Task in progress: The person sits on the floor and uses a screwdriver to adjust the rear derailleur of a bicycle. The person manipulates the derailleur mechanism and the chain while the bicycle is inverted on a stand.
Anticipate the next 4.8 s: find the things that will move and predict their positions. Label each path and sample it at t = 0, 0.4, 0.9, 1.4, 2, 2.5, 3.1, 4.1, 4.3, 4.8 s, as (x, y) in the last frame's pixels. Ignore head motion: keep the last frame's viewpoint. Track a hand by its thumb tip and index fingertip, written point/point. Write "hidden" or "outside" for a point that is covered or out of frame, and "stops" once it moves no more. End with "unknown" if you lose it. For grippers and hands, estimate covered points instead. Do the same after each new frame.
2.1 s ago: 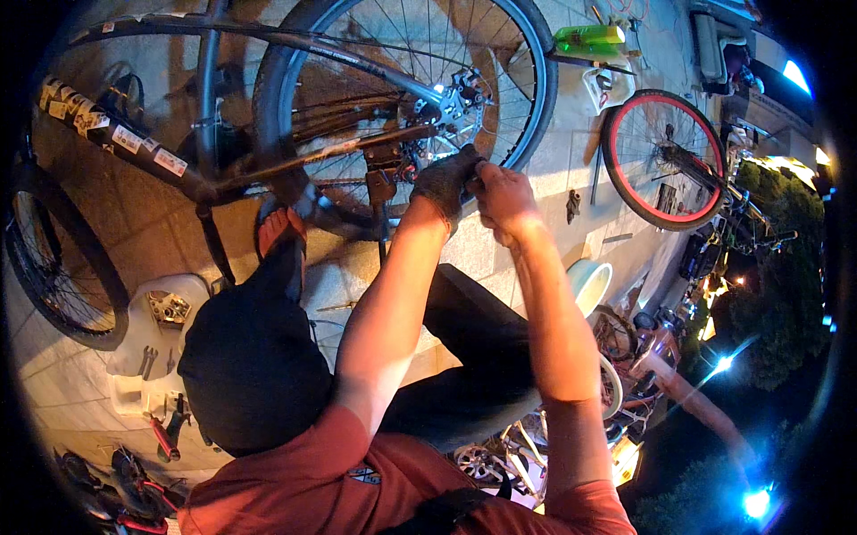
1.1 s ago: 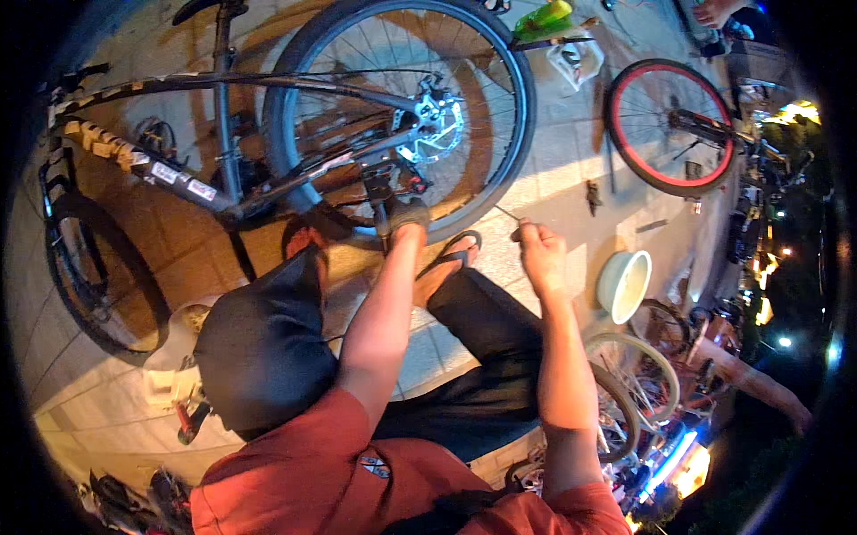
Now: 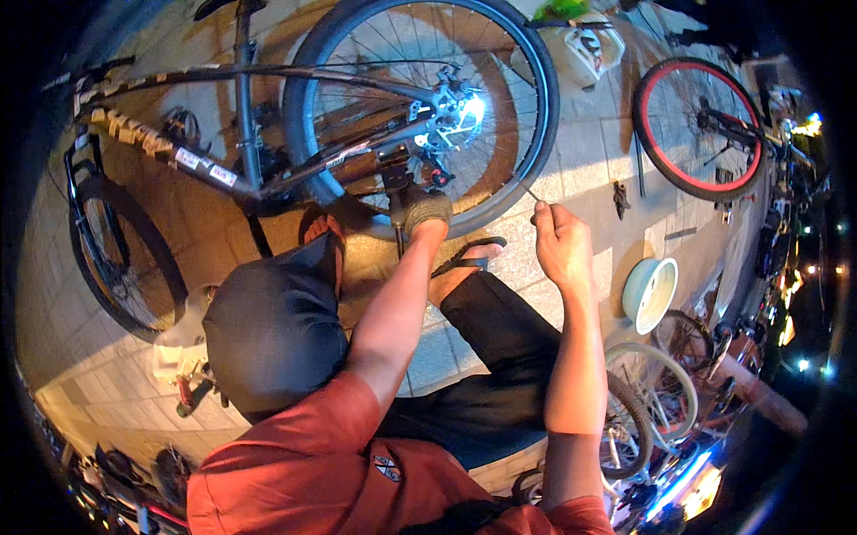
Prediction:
thin metal hex key: (529, 191) (520, 193) (487, 161) (487, 158) (485, 157) (487, 157) (488, 160) (500, 142) (495, 166) (498, 159)
left hand: (439, 197)/(419, 185) (465, 203)/(462, 205) (495, 174)/(497, 163) (484, 167)/(482, 148) (481, 154)/(488, 151) (481, 147)/(491, 149) (488, 153)/(491, 158) (506, 174)/(507, 167) (495, 156)/(506, 165) (499, 164)/(502, 159)
right hand: (543, 204)/(545, 224) (527, 197)/(528, 208) (496, 167)/(503, 176) (491, 163)/(498, 171) (486, 161)/(498, 168) (476, 150)/(491, 159) (485, 168)/(506, 169) (488, 148)/(494, 158) (512, 156)/(495, 173) (491, 166)/(504, 165)

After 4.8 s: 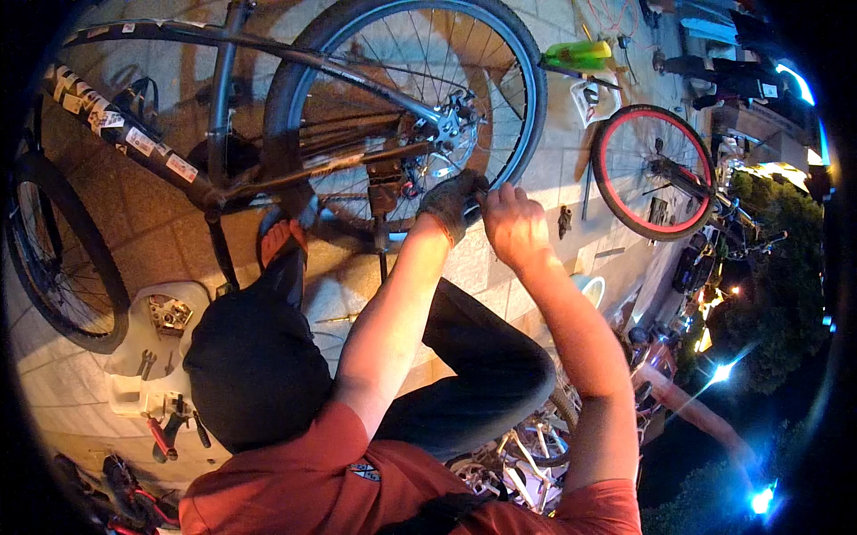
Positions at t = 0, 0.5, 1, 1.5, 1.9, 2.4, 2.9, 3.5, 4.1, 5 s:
thin metal hex key: (485, 191) (472, 192) (484, 212) (463, 211) (451, 225) (452, 229) (453, 172) (446, 158) (443, 158) (432, 167)
left hand: (481, 193)/(484, 188) (474, 176)/(477, 186) (489, 220)/(475, 221) (424, 174)/(408, 164) (423, 151)/(426, 139) (418, 147)/(419, 133) (375, 167)/(380, 135) (371, 173)/(360, 143) (377, 174)/(362, 145) (373, 165)/(362, 145)
right hand: (484, 202)/(494, 201) (471, 196)/(483, 212) (491, 238)/(493, 222) (468, 225)/(464, 219) (455, 234)/(452, 234) (460, 231)/(455, 232) (457, 185)/(456, 177) (451, 168)/(453, 161) (449, 171)/(449, 167) (442, 157)/(427, 172)

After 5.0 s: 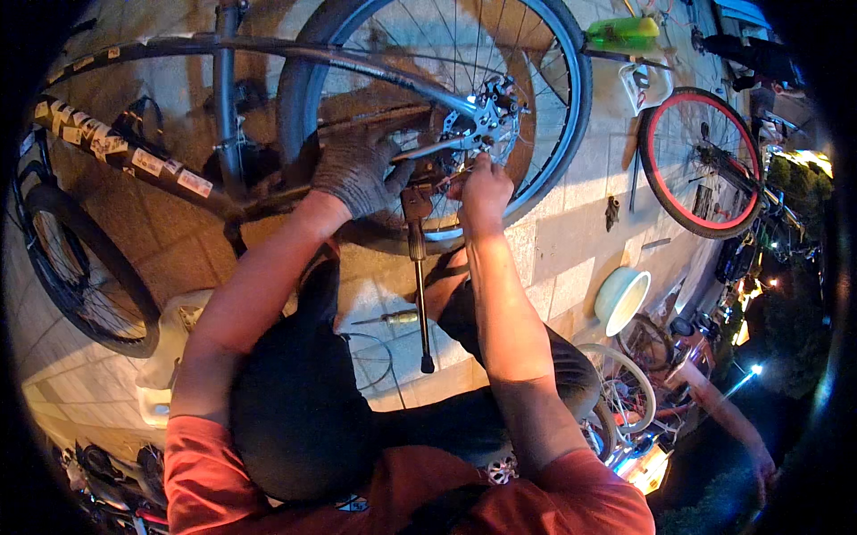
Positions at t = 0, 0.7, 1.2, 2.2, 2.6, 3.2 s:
thin metal hex key: (474, 160) (487, 152) (489, 150) (465, 180) (484, 159) (487, 151)
right hand: (484, 150)/(469, 166) (496, 167)/(494, 156) (504, 167)/(497, 160) (485, 159)/(478, 157) (496, 167)/(496, 157) (504, 168)/(496, 158)

